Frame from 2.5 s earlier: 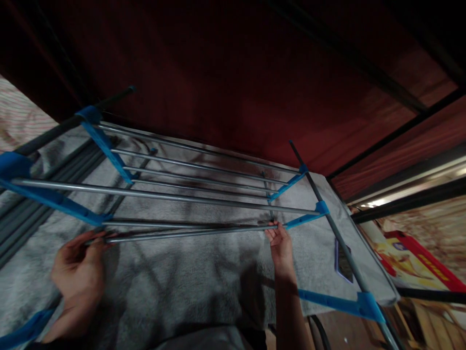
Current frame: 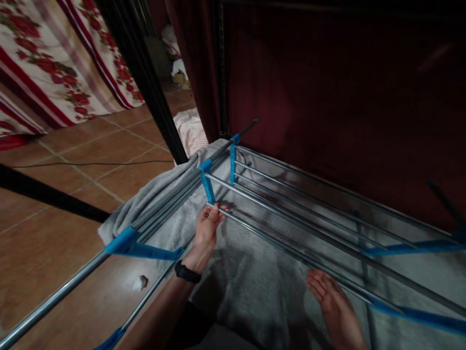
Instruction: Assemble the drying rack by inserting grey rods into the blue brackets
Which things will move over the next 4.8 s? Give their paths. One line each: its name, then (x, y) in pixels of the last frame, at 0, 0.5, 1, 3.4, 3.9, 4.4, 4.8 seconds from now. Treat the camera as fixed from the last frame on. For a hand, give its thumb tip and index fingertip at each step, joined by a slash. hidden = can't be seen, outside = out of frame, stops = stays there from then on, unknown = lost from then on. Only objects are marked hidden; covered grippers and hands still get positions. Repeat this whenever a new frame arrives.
grey metal rod: (280, 245) (269, 252) (256, 251) (241, 233) (238, 233) (238, 232) (243, 237)
drying rack frame with blue brackets: (306, 209) (306, 209) (306, 209) (278, 200) stops
left hand: (221, 205)/(219, 210) (221, 204)/(220, 211) (221, 205)/(219, 213) (210, 192)/(210, 196) (211, 191)/(209, 195) (210, 191)/(216, 195) (212, 190)/(217, 197)
right hand: (329, 284)/(320, 275) (260, 240)/(254, 227) (226, 216)/(223, 205) (216, 204)/(215, 201) (215, 204)/(214, 200) (215, 205)/(213, 201) (216, 211)/(217, 203)

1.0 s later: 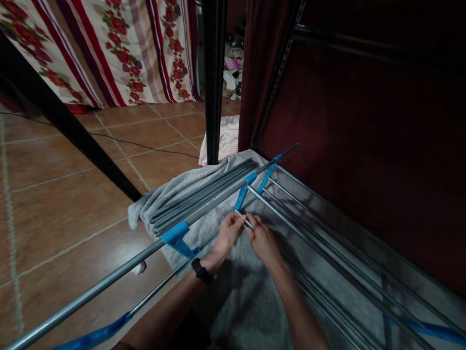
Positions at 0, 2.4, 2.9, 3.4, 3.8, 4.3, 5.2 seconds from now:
grey metal rod: (299, 280) (290, 266) (290, 266) (289, 265) (293, 268) (294, 265) (303, 271)
drying rack frame with blue brackets: (324, 238) (311, 230) (312, 229) (312, 229) (314, 233) (315, 232) (327, 232)
left hand: (248, 216)/(242, 222) (236, 198)/(235, 202) (237, 198)/(235, 201) (236, 198)/(241, 203) (238, 197)/(242, 205) (235, 194)/(242, 208) (227, 205)/(231, 206)
right hand: (248, 228)/(246, 215) (240, 213)/(238, 209) (240, 213)/(237, 207) (239, 213)/(237, 208) (239, 219)/(240, 212) (253, 227)/(254, 226) (259, 235)/(257, 223)

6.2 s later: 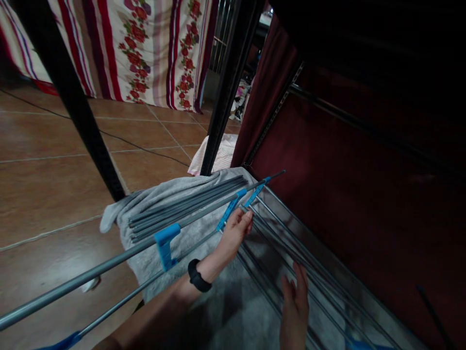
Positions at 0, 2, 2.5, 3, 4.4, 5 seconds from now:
grey metal rod: (302, 265) (270, 266) (274, 258) (319, 295) (299, 280) (301, 277)
right hand: (285, 278)/(290, 264) outside outside unknown

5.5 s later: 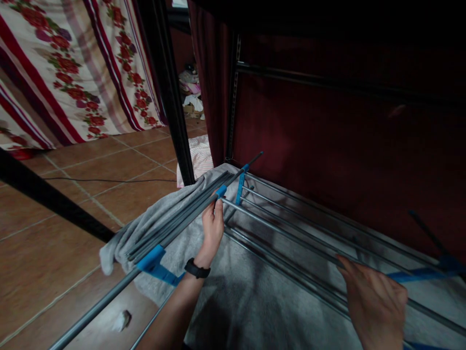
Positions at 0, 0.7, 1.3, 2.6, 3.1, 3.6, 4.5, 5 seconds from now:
grey metal rod: (309, 247) (289, 237) (277, 232) (280, 230) (278, 227) stops
right hand: (343, 271)/(340, 255) (335, 263)/(331, 250) (398, 317)/(398, 305) (460, 329)/outside outside outside outside outside

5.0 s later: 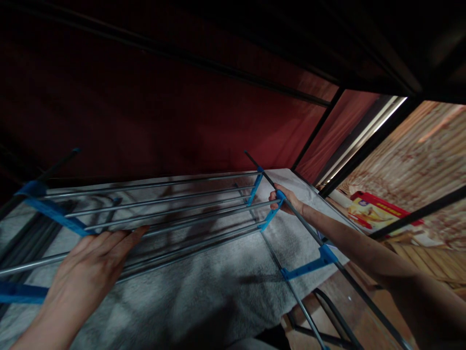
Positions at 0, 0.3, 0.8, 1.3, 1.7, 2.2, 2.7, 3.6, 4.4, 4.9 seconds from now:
grey metal rod: (169, 228) (169, 228) (169, 230) (168, 230) (167, 230) (167, 230) (165, 229) (190, 232) stops
left hand: (120, 249)/(145, 227) (140, 245)/(161, 224) (240, 216)/(251, 205) (245, 215)/(255, 204) (245, 215)/(254, 205) (246, 213)/(253, 206) (247, 214)/(254, 206) (217, 179)/(216, 171) (248, 179)/(248, 181) (249, 179)/(247, 181)
right hand: (274, 183)/(274, 201) (273, 183)/(274, 200) (273, 182)/(272, 201) (272, 183)/(272, 203) (272, 184)/(272, 204) (272, 182)/(271, 203) (272, 182)/(270, 204) (262, 169)/(260, 172) (255, 164)/(256, 172) (254, 166)/(255, 172)

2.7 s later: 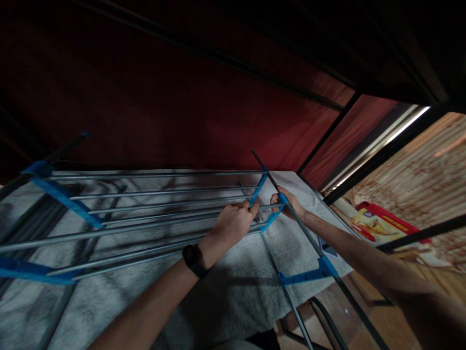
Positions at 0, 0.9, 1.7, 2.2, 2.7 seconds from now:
grey metal rod: (166, 221) (191, 226) stops
left hand: (249, 214)/(257, 206) (222, 175)/(222, 167) (253, 179)/(253, 181) stops
right hand: (278, 184)/(274, 207) (268, 170)/(266, 173) (261, 164)/(261, 172) (261, 166)/(261, 172) unknown

